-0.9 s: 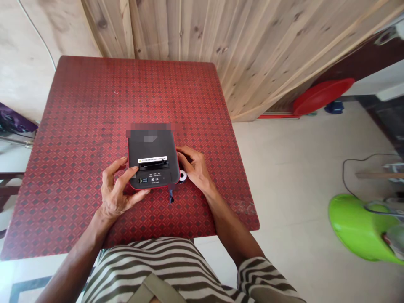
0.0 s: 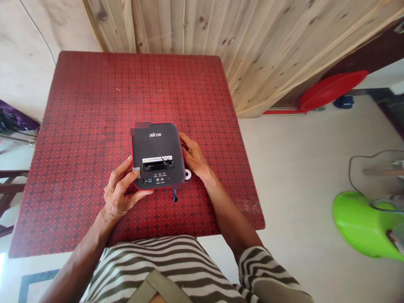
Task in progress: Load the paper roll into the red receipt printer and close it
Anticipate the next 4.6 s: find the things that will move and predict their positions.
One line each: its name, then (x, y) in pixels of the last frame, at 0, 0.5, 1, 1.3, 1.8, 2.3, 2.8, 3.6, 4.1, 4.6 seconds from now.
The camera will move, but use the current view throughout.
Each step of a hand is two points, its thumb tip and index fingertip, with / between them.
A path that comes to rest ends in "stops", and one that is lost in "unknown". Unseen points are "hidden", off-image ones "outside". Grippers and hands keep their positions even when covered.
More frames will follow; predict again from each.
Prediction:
black paper roll with white end: hidden hidden hidden (156, 155) (154, 156) (168, 151) (186, 140) stops
black paper roll with white end: (187, 175) (187, 175) (187, 175) (187, 175) (187, 175) (187, 175) (187, 175) (198, 174) (153, 150) (151, 154)
right hand: (175, 144)/(165, 133) (176, 146)/(167, 134) (184, 139)/(182, 132) (194, 140)/(191, 134) (153, 147)/(151, 148) (164, 156)/(161, 146) (179, 142)/(184, 137) (191, 179)/(189, 165) (157, 146)/(152, 148) (157, 152)/(146, 153)

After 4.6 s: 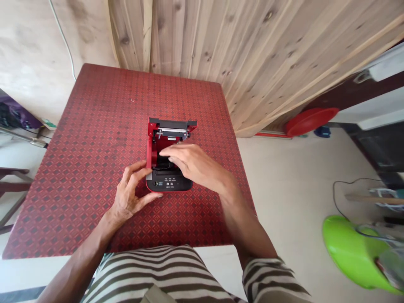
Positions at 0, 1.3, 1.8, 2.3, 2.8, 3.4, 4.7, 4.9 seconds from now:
black paper roll with white end: (165, 160) hidden hidden hidden hidden hidden (193, 154) (210, 169)
left hand: (161, 194)/(150, 170) (164, 182)/(169, 162) (170, 194)/(175, 163) (164, 197)/(153, 165) (157, 190)/(153, 172) stops
right hand: (169, 158)/(158, 159) (180, 178)/(171, 179) (202, 168)/(198, 164) (196, 173)/(190, 174) (192, 172)/(187, 175) (192, 172)/(187, 175) (188, 161)/(190, 151) (202, 175)/(207, 168)

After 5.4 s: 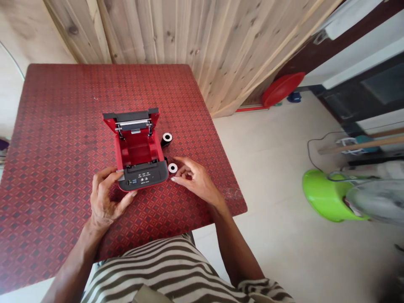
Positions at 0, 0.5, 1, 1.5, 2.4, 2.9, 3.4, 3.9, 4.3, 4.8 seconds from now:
black paper roll with white end: (167, 140) (164, 137) (184, 129) (138, 154) (135, 154) (139, 159) hidden hidden hidden hidden
left hand: (135, 188)/(121, 170) (134, 187)/(121, 170) (136, 190)/(122, 171) (136, 190)/(123, 172) (114, 176)/(100, 149) (126, 153)/(127, 128) (145, 198)/(138, 157) (142, 192)/(134, 156) (132, 191)/(123, 174) (133, 190)/(122, 173)
right hand: (175, 177)/(172, 162) (165, 144)/(161, 135) (179, 143)/(180, 126) (147, 149)/(141, 153) (137, 166)/(135, 170) (149, 175)/(141, 177) (150, 176)/(143, 177) (170, 152)/(165, 150) (171, 143)/(170, 151) (172, 144)/(171, 151)

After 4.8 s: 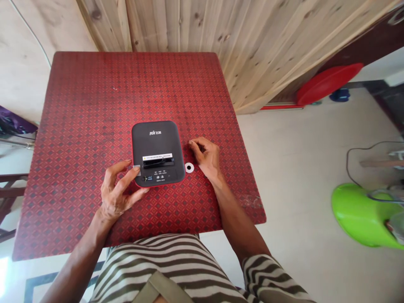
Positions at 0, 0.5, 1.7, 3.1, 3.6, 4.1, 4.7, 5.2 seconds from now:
red and black receipt printer: (158, 154) (158, 154) (159, 148) (154, 147) (155, 147) (159, 148) stops
black paper roll with white end: hidden hidden (153, 148) (184, 134) stops
black paper roll with white end: (189, 167) (189, 167) hidden (188, 168) (211, 175) (154, 150) stops
right hand: (190, 142)/(187, 149) (190, 141)/(188, 149) (156, 144)/(149, 145) (184, 173)/(187, 163) (202, 187)/(198, 167) (164, 149)/(157, 150) (161, 147)/(158, 150) (162, 144)/(158, 148)

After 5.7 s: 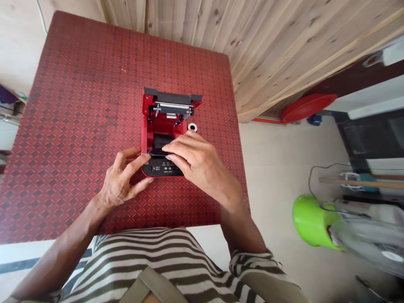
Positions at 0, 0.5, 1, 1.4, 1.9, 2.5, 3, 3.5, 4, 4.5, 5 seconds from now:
black paper roll with white end: (163, 141) (165, 143) (170, 140) (169, 139) (172, 140) hidden hidden hidden hidden hidden (166, 138)
left hand: (151, 177)/(148, 154) (151, 168)/(149, 137) (165, 139)/(159, 138) (164, 139)/(159, 135) (180, 148)/(188, 134) (163, 162)/(167, 137) (164, 181)/(170, 145) (151, 176)/(147, 159) (149, 175)/(151, 166) (155, 174)/(148, 157) (152, 175)/(149, 162)
right hand: (166, 154)/(160, 156) (176, 165)/(167, 166) (178, 164)/(170, 162) (175, 160)/(170, 159) (175, 161)/(169, 159) (177, 164)/(172, 162) (177, 168)/(172, 161) (198, 152)/(195, 159) (197, 151)/(194, 157) (197, 151)/(195, 158) (203, 146)/(197, 147)

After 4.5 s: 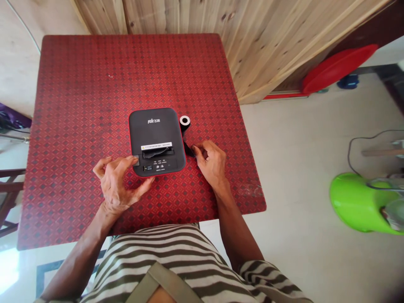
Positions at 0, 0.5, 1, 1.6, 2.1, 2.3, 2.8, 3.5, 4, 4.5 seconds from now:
red and black receipt printer: (157, 142) (155, 138) (156, 136) (157, 138) (154, 134) (154, 134) (154, 135) (156, 138) stops
black paper roll with white end: (184, 123) (184, 123) (184, 123) (184, 123) (184, 123) (184, 123) (184, 123) (176, 134) (155, 142) (156, 142)
black paper roll with white end: hidden (153, 138) (152, 138) (157, 134) (189, 168) stops
right hand: (194, 145)/(193, 152) (192, 140)/(188, 142) (154, 131)/(150, 132) (160, 140)/(153, 131) (188, 173)/(187, 167) (184, 169)/(183, 164) (195, 132)/(192, 118) (179, 143)/(173, 133) (159, 134)/(156, 139) (160, 133)/(157, 136)

